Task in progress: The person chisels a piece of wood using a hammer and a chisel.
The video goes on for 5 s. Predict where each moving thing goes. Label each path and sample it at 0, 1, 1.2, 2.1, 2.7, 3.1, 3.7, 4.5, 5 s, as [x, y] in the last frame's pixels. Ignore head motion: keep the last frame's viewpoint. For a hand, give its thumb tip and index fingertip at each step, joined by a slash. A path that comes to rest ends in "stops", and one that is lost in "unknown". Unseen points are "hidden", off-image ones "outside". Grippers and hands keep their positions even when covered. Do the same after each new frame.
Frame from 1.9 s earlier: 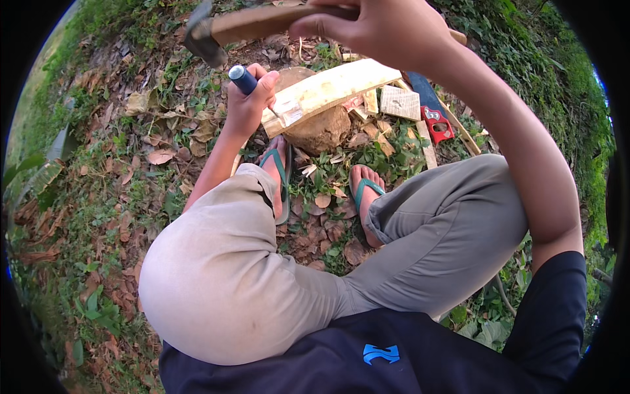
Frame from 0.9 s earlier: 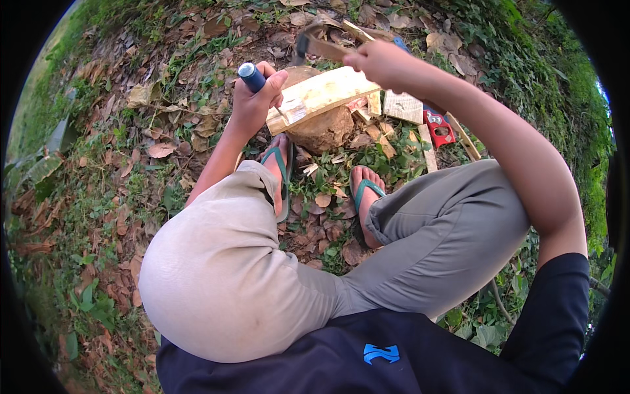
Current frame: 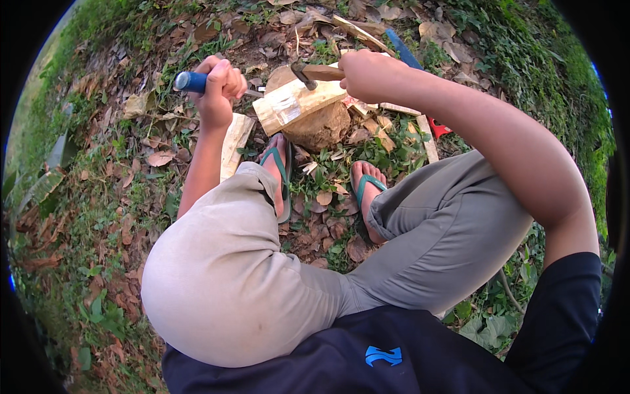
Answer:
claw hammer with wooden handle: [325, 73] [326, 72] [326, 72] [329, 72] [332, 71] [337, 71] outside outside [400, 3]
chisel with blue handle: [212, 87] [233, 89] [246, 71] [291, 53] [304, 51] [310, 50] [315, 45] [314, 46] [325, 48]
left hand: [223, 60]/[219, 82] [245, 62]/[239, 84] [261, 41]/[256, 60] [317, 31]/[307, 46] [337, 33]/[321, 45] [347, 35]/[323, 37] [344, 30]/[334, 35] [340, 29]/[327, 36] [351, 33]/[338, 36]
right hand: [345, 85]/[350, 79] [346, 84]/[353, 80] [346, 84]/[353, 80] [349, 86]/[358, 84] [346, 83]/[356, 81] [348, 83]/[362, 82] outside [408, 20]/[411, 16] [415, 31]/[419, 25]

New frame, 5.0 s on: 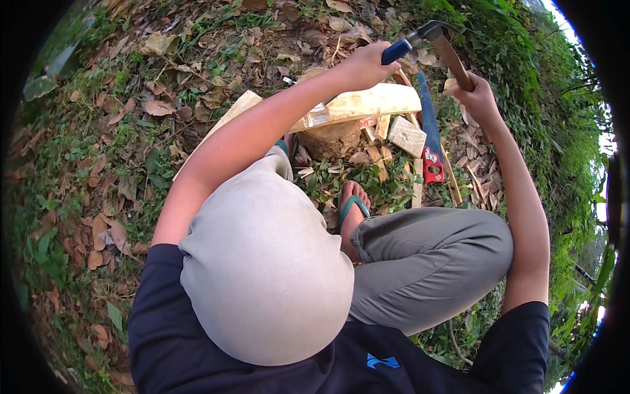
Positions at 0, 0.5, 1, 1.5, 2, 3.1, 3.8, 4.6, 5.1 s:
claw hammer with wooden handle: [451, 59] [469, 61] [463, 68] [476, 53] [470, 56] [454, 69] [441, 81] [436, 88] [435, 83]
chisel with blue handle: [372, 69] [373, 69] [377, 71] [363, 62] [366, 66] [368, 73] [365, 76] [361, 75] [358, 75]
left hand: [402, 67]/[389, 64] [402, 70]/[391, 64] [409, 75]/[395, 70] [397, 58]/[381, 55] [397, 63]/[381, 60] [401, 73]/[386, 69] [396, 77]/[386, 67] stops
right hand: [452, 88]/[457, 84] [455, 92]/[457, 90] [464, 91]/[468, 86] [458, 85]/[462, 82] [455, 87]/[459, 84] [453, 100]/[455, 97] [440, 114]/[442, 111] [436, 120]/[437, 117] [438, 109]/[437, 104]

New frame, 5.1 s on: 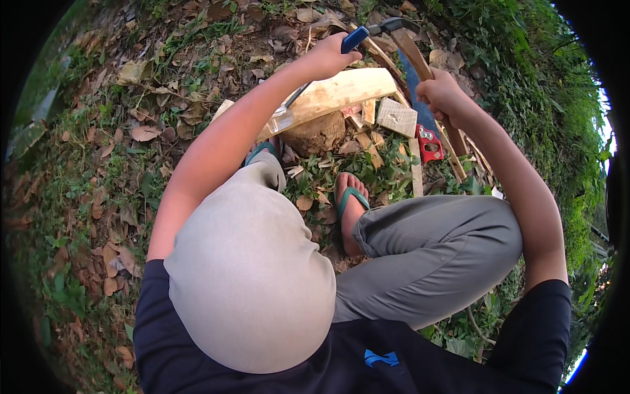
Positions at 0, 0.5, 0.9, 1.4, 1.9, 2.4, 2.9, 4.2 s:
claw hammer with wooden handle: [414, 55] [414, 62] [426, 57] [418, 63] [422, 69] [424, 62] [402, 56] [348, 77]
chisel with blue handle: [331, 62] [332, 66] [334, 70] [332, 72] [332, 77] [320, 77] [269, 37] [242, 66]
left hand: [366, 56]/[355, 44] [368, 61]/[357, 49] [370, 69]/[360, 54] [367, 75]/[354, 62] [364, 78]/[351, 66] [361, 74]/[344, 65] outside/[288, 8] [226, 27]/[231, 37]
right hand: [422, 83]/[421, 77] [421, 88]/[419, 84] [422, 85]/[422, 81] [415, 89]/[416, 90] [417, 94]/[418, 94] [415, 87]/[419, 90] [408, 87]/[411, 85] [363, 101]/[370, 89]

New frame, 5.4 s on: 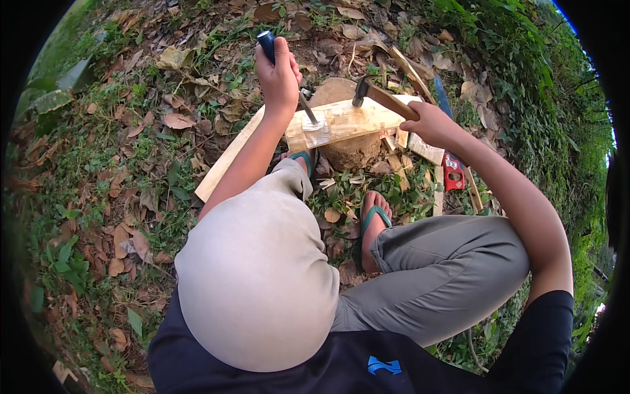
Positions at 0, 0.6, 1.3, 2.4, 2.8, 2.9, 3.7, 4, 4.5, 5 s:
claw hammer with wooden handle: [388, 100] [390, 61] hidden [361, 34] [361, 25] [363, 24] [344, 7] [305, 5] [316, 15] [325, 24]
chisel with blue handle: [285, 74] [293, 70] [305, 68] [278, 81] [281, 85] [279, 84] [286, 86] [289, 84] [294, 80] [308, 72]
left hand: [279, 37]/[284, 50] [300, 40]/[295, 47] [320, 42]/[313, 47] [273, 55]/[273, 62] [273, 54]/[272, 60] [271, 57]/[270, 62] [290, 63]/[284, 67] [299, 65]/[290, 67] [304, 58]/[296, 59] [318, 44]/[311, 48]
right hand: [402, 125]/[411, 118] [399, 81]/[408, 85] outside [380, 39]/[380, 45] [379, 32]/[380, 37] [376, 32]/[378, 32] [374, 20]/[375, 11] [353, 16]/outside [352, 14]/[346, 7] [355, 22]/[350, 22]

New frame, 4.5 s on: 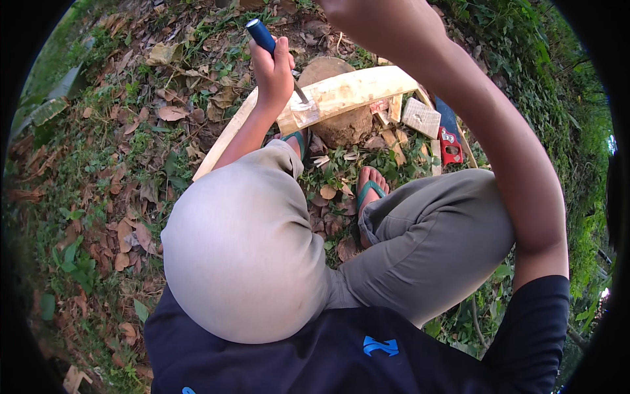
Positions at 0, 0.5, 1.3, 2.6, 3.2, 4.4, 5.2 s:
claw hammer with wooden handle: outside [298, 4] hidden hidden hidden [379, 33] [402, 35]
chisel with blue handle: [278, 61] [293, 53] [304, 50] [304, 53] [309, 52] [288, 48] [337, 60]
left hand: [285, 39]/[278, 41] [301, 25]/[294, 30] [316, 23]/[309, 31] [321, 29]/[313, 38] [325, 32]/[317, 39] [301, 20]/[298, 22] [356, 58]/[351, 35]
right hand: outside outside outside [366, 6]/[370, 4] [373, 7]/[366, 4] [387, 50]/[400, 49] [403, 45]/[420, 47]

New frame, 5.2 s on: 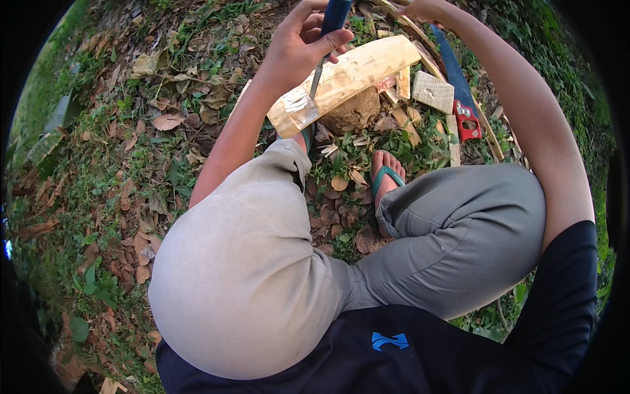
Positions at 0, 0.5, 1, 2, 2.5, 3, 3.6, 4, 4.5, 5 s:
claw hammer with wooden handle: [399, 3] [431, 0] [479, 3] [455, 22] [432, 31] [453, 28] [440, 27] [440, 30] [439, 31] [430, 46]
chisel with blue handle: [326, 41] [331, 45] [348, 51] [350, 57] [330, 60] [344, 51] [346, 49] [345, 57] [342, 61] [336, 68]
left hand: [347, 35]/[337, 10] [351, 39]/[348, 17] [367, 42]/[365, 36] [365, 54]/[360, 43] [351, 52]/[348, 39] [360, 48]/[360, 29] [359, 51]/[357, 27] [359, 58]/[355, 33] [359, 60]/[357, 37] [357, 61]/[354, 45]
right hand: [402, 15]/[421, 15] [409, 0]/[428, 5] [477, 30]/[484, 23] [451, 61]/[452, 45] [442, 62]/[443, 43] [455, 56]/[456, 40] [450, 56]/[448, 33] [445, 60]/[447, 42] [442, 72]/[442, 53] [435, 72]/[443, 59]

